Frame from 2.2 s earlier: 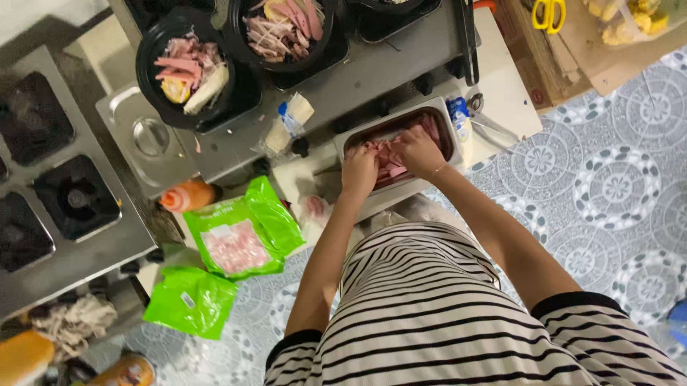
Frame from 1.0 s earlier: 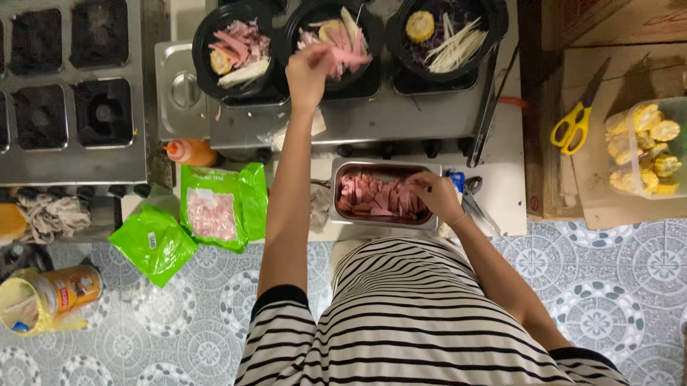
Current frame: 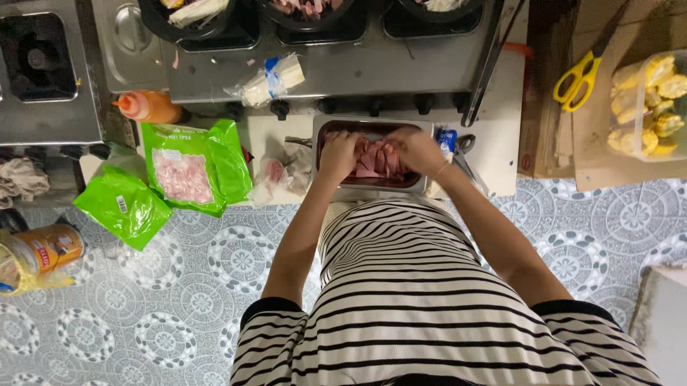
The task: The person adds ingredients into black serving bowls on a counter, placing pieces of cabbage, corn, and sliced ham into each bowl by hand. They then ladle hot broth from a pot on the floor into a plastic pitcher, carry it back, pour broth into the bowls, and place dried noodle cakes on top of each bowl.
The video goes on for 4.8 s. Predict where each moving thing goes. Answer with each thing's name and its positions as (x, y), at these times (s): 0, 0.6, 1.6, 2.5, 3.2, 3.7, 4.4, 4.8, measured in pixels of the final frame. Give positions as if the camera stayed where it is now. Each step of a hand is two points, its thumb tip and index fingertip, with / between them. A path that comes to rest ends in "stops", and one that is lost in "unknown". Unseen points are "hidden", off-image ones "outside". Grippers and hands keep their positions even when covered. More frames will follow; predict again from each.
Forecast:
left hand: (355, 149)/(359, 138) (368, 161)/(368, 149) outside (358, 150)/(360, 135) (353, 164)/(354, 155) (384, 156)/(382, 146) (373, 170)/(378, 158) (372, 169)/(379, 157)
right hand: (394, 142)/(389, 136) (386, 152)/(377, 147) (407, 121)/(410, 116) (393, 164)/(392, 156) (383, 158)/(378, 148) (401, 144)/(399, 141) (402, 163)/(398, 152) (402, 168)/(397, 158)

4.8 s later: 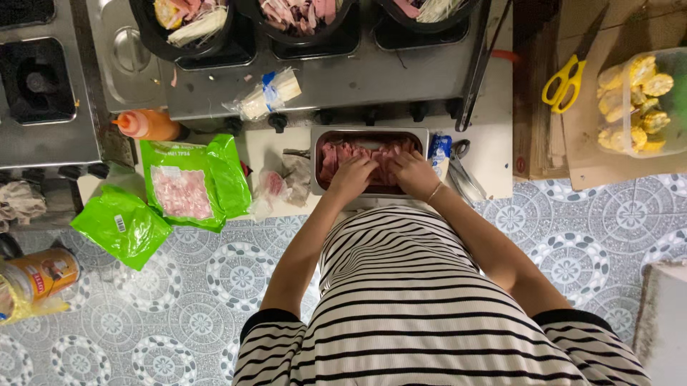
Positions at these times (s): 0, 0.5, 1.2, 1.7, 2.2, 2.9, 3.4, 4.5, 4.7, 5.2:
steel tray of sliced ham: (369, 162) (369, 162) (369, 162) (366, 172) (372, 168) (363, 156) (349, 169) stops
opened enoki mushroom packet: (268, 93) (268, 93) (268, 93) (268, 93) (268, 93) (265, 70) (329, 127) outside outside outside
blue-topped enoki mushroom packet: (440, 155) (440, 155) (440, 155) (440, 155) (440, 155) (440, 155) (440, 155) (440, 155) (440, 155) (425, 141)
left hand: (367, 177)/(374, 165) (368, 173)/(371, 167) (325, 165)/(308, 145) (321, 178)/(315, 175) (320, 179)/(316, 170) (272, 82)/(254, 44) (339, 146)/(323, 111) (573, 170)/(594, 140) (437, 161)/(433, 155) (338, 186)/(320, 185)
right hand: (397, 175)/(391, 165) (396, 173)/(393, 164) (420, 167)/(421, 151) (408, 182)/(418, 172) (422, 176)/(423, 168) (409, 171)/(406, 158) (352, 163)/(358, 129) outside (657, 93)/outside (406, 166)/(425, 135)

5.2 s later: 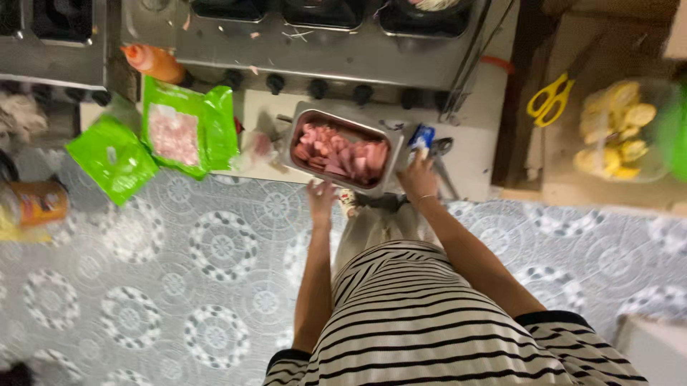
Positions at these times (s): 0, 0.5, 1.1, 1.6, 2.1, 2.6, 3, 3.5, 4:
steel tray of sliced ham: (341, 150) (344, 165) (458, 177) (485, 178) (472, 143) (465, 139) hidden hidden hidden
blue-topped enoki mushroom packet: (418, 147) (433, 195) outside outside outside hidden hidden hidden hidden
left hand: (329, 175)/(313, 171) (327, 176)/(322, 175) (398, 185)/(396, 185) (443, 163)/(442, 159) (433, 132)/(424, 134) (291, 165)/(294, 161) (165, 220)/(168, 217) (25, 245)/(33, 245) outside
right hand: (397, 169)/(420, 144) (447, 212)/(450, 200) (665, 166)/(680, 163) (489, 195)/(498, 190) (478, 162)/(492, 158) (353, 140)/(348, 134) (147, 180)/(138, 180) outside outside

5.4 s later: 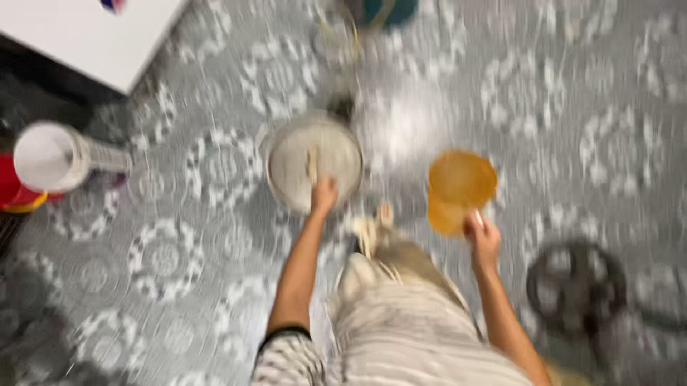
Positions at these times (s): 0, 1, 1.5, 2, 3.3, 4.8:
orange plastic pitcher: (460, 191) outside outside outside outside (369, 43)
round metal pot lid: (313, 163) (338, 54) outside outside hidden outside
long metal ladle: hidden hidden hidden outside outside (360, 112)
left hand: (339, 180)/(337, 178) (337, 62)/(332, 62) outside outside outside (400, 176)/(397, 183)
right hand: (472, 211)/(466, 222) (489, 2)/(480, 16) outside outside outside (389, 30)/(392, 34)

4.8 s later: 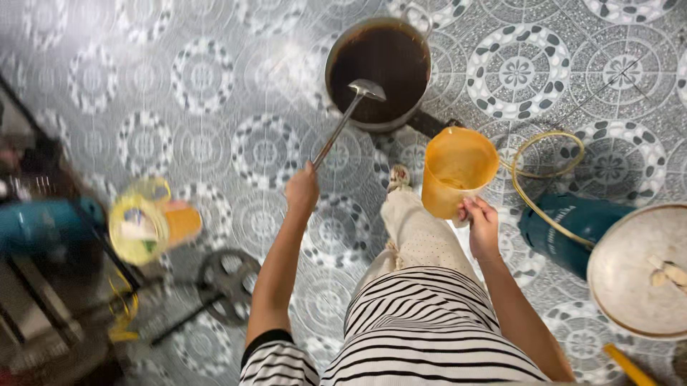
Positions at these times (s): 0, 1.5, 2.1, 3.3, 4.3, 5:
orange plastic pitcher: (458, 172) (372, 152) (368, 163) (353, 149) (346, 148) (357, 159)
long metal ladle: (341, 123) (332, 45) (359, 25) (320, 60) (334, 24) (360, 46)
left hand: (312, 170)/(308, 165) (321, 95)/(318, 97) (356, 84)/(352, 84) (334, 108)/(328, 112) (328, 75)/(326, 71) (353, 98)/(354, 95)
right hand: (465, 197)/(459, 200) (356, 173)/(344, 179) (354, 181)/(342, 185) (341, 163)/(329, 169) (336, 162)/(324, 167) (346, 171)/(333, 175)

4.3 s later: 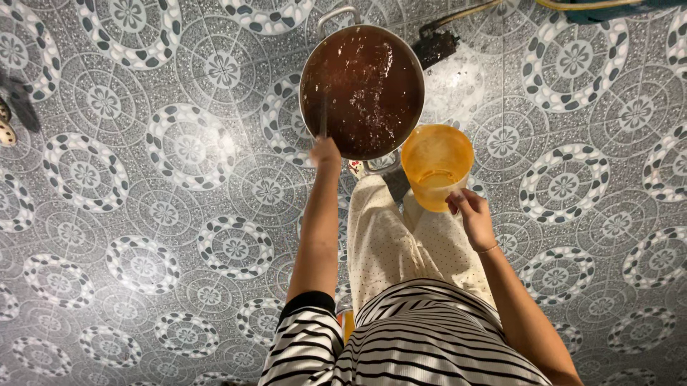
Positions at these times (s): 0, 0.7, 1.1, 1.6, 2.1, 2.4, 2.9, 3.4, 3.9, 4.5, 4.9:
orange plastic pitcher: (437, 165) (458, 161) (444, 161) (440, 166) (448, 166) (439, 165) (399, 118) (343, 100) (338, 90) (389, 107) (414, 127)
long metal ladle: (323, 113) (361, 101) (330, 90) (338, 145) (360, 98) (338, 87) (320, 148) (338, 155) (341, 156) (328, 152) (319, 148)
left hand: (326, 135)/(318, 133) (370, 123)/(365, 120) (318, 120)/(311, 108) (349, 165)/(347, 167) (365, 126)/(361, 122) (323, 118)/(319, 121) (318, 154)/(317, 155) (333, 167)/(335, 172) (341, 167)/(338, 171) (317, 156)/(315, 158) (320, 160)/(303, 139)
right hand: (451, 184)/(443, 198) (468, 181)/(459, 194) (456, 181)/(449, 195) (452, 186)/(446, 198) (459, 187)/(453, 200) (452, 182)/(446, 195) (367, 102)/(381, 103) (309, 83)/(329, 87) (334, 87)/(337, 97) (417, 118)/(414, 128) (459, 148)/(458, 162)

